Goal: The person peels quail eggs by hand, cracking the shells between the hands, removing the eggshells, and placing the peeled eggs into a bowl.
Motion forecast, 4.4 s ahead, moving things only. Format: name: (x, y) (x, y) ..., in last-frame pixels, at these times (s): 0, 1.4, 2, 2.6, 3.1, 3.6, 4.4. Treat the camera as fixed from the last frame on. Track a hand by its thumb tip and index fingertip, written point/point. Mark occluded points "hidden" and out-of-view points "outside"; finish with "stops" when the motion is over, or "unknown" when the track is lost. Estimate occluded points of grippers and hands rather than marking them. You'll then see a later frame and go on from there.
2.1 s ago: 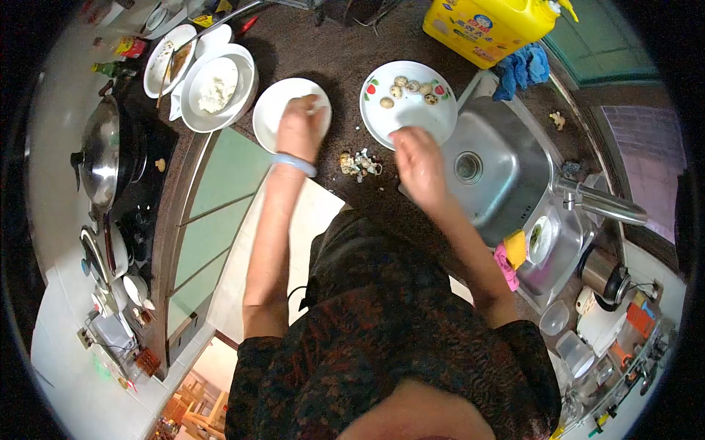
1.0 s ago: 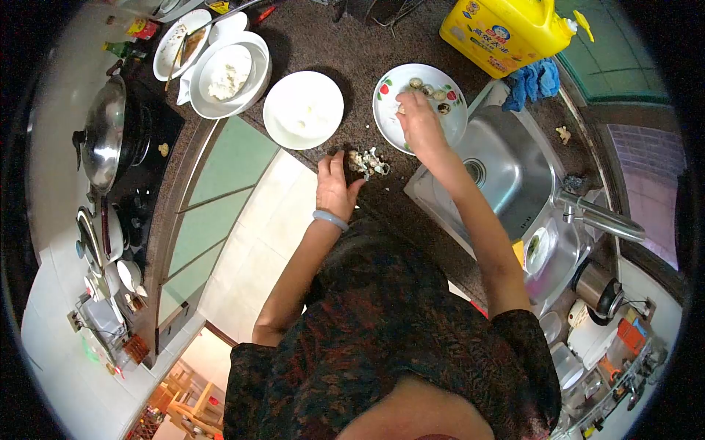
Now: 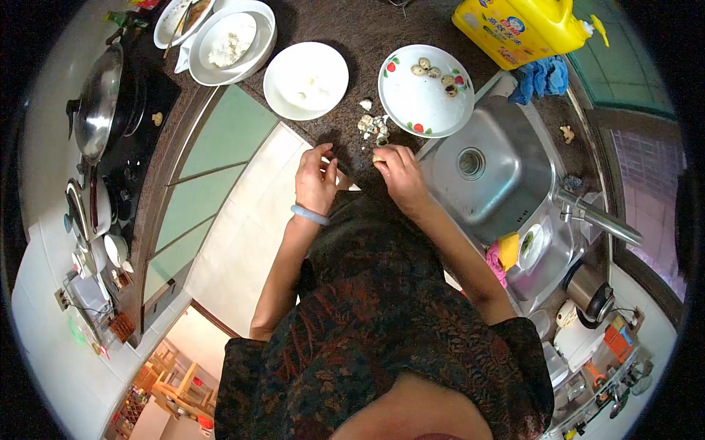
handful of speckled quail eggs: (434, 75) (434, 66) (392, 112) (386, 133) (382, 149) (368, 150) (352, 153)
speckled quail egg: (378, 159) (354, 148) (336, 144) (333, 146) hidden hidden hidden
left hand: (334, 160)/(330, 145) (363, 150)/(352, 145) (341, 145)/(334, 134) (336, 146)/(329, 136) (358, 147)/(351, 142) (324, 150)/(318, 126) (316, 164)/(312, 147)
right hand: (378, 165)/(377, 149) (410, 73)/(421, 65) (375, 115)/(379, 109) (354, 158)/(360, 146) (376, 125)/(370, 134) (369, 133)/(361, 132) (350, 156)/(348, 144)

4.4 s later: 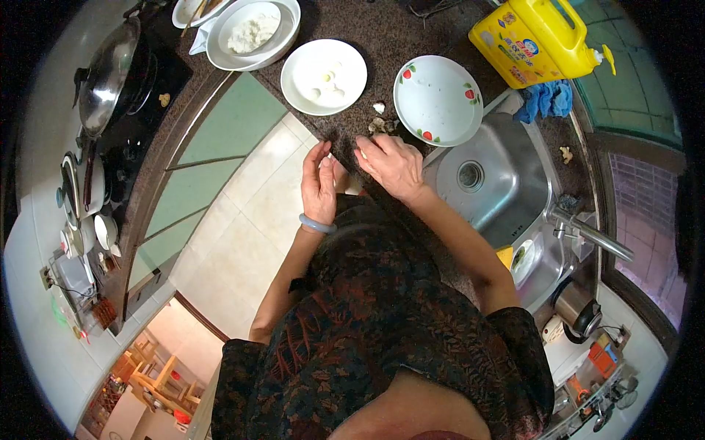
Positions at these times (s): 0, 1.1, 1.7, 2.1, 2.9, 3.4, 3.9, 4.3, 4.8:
handful of speckled quail eggs: (362, 153) (362, 150) hidden hidden (409, 141) (415, 154) (412, 138) (410, 135) (402, 141)
left hand: (327, 160)/(324, 142) (336, 152)/(336, 138) (388, 119)/(381, 99) (394, 119)/(390, 98) (399, 123)/(406, 101) (410, 131)/(415, 116) (377, 109)/(410, 97) (364, 107)/(402, 91) (371, 113)/(400, 95)
right hand: (361, 155)/(361, 143) (360, 153)/(362, 140) (407, 121)/(391, 109) (413, 125)/(398, 109) (426, 115)/(406, 98) (432, 123)/(421, 101) (450, 114)/(418, 90) unknown

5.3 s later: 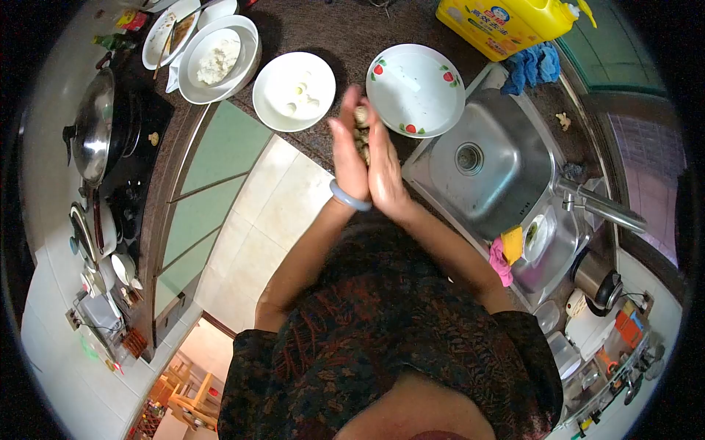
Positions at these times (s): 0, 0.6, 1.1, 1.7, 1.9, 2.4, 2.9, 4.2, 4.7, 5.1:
handful of speckled quail eggs: (361, 132) (372, 130) (376, 131) (381, 135) (390, 136) (408, 133) (411, 131) (396, 129) (385, 137) (384, 135)
peeled white quail egg: hidden hidden hidden hidden hidden hidden hidden (382, 125) (341, 113) (307, 104)
eggshell fragments: hidden hidden (351, 130) (324, 121) (322, 130) (339, 130) (343, 128) hidden hidden hidden
left hand: (327, 121)/(355, 90) (301, 127)/(348, 95) (285, 127)/(331, 93) (321, 124)/(302, 88) (313, 125)/(308, 92) (333, 145)/(325, 89) (345, 136)/(337, 94) (365, 132)/(365, 113) (367, 142)/(373, 124) (320, 107)/(315, 94)
right hand: (386, 124)/(371, 99) (405, 98)/(364, 87) (397, 108)/(365, 96) (398, 112)/(370, 99) (406, 112)/(377, 101) (426, 108)/(393, 95) (430, 106)/(397, 93) (413, 105)/(382, 92) (397, 108)/(364, 100) (396, 108)/(364, 103)

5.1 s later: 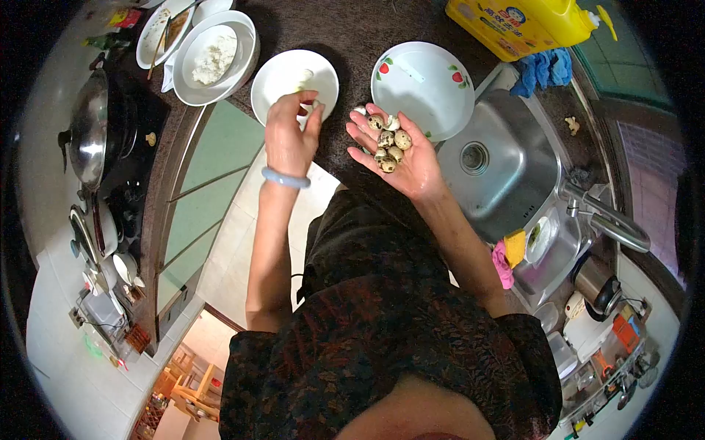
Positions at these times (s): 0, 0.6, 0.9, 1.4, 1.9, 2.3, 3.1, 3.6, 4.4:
handful of speckled quail eggs: (389, 142) (384, 144) (383, 146) (380, 165) (353, 164) (349, 172) stops
cracked quail egg: hidden (374, 155) (373, 159) (341, 153) (322, 158) (328, 159) (342, 162) stops
left hand: (321, 111)/(316, 97) (360, 150)/(361, 136) (367, 167)/(372, 152) (340, 160)/(336, 150) (312, 160)/(319, 150) (327, 166)/(326, 150) (341, 167)/(339, 153) stops
right hand: (402, 113)/(368, 107) (396, 113)/(362, 108) (391, 115)/(357, 110) (378, 138)/(359, 140) (350, 180)/(348, 164) (352, 179)/(352, 156) (353, 164)/(354, 157) stops

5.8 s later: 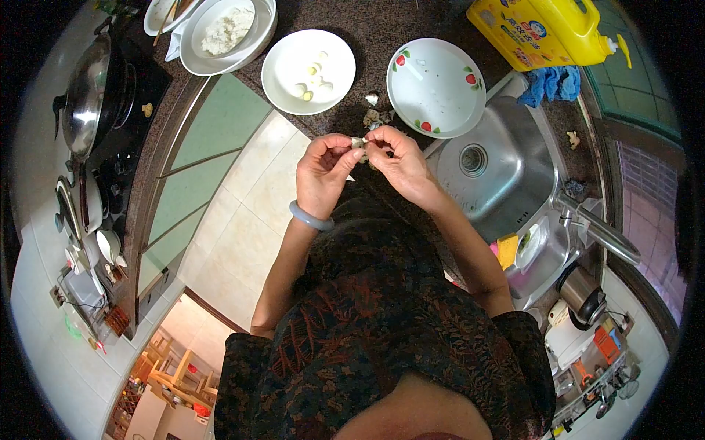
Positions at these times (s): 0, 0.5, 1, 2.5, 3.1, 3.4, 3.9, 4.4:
cracked quail egg: (357, 143) (347, 142) (357, 132) (321, 102) (325, 93) stops
cracked speckled quail egg: hidden hidden hidden (365, 147) (365, 147) (365, 147) (356, 134) (348, 135)
speckled quail egg: hidden hidden hidden (380, 150) (380, 153) (393, 155) (408, 154) (384, 152)
left hand: (353, 151)/(351, 141) (339, 147)/(345, 141) (351, 142)/(352, 134) (312, 105)/(320, 104) (329, 108)/(327, 101) (368, 154)/(365, 139) (352, 131)/(357, 124) (352, 142)/(351, 128)
right hand: (364, 150)/(365, 143) (371, 146)/(373, 137) (369, 139)/(374, 129) (399, 126)/(397, 120) (389, 158)/(389, 148) (395, 160)/(396, 151) (407, 162)/(416, 149) (382, 160)/(392, 147)

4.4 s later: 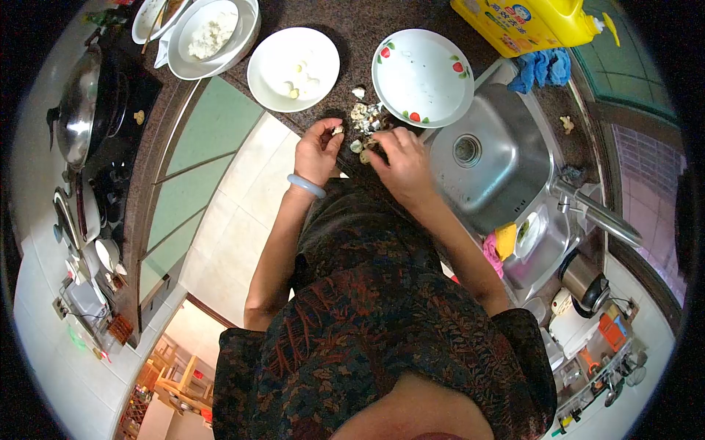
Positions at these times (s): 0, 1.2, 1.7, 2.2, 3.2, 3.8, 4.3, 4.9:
cracked speckled quail egg: (336, 130) (354, 141) (353, 138) (353, 142) (345, 145) (345, 146) (347, 147) (350, 149)
left hand: (341, 137)/(339, 123) (344, 141)/(349, 131) (351, 148)/(349, 128) stops
right hand: (371, 153)/(380, 138) (356, 147)/(362, 134) (365, 148)/(371, 137) (367, 147)/(370, 137) stops

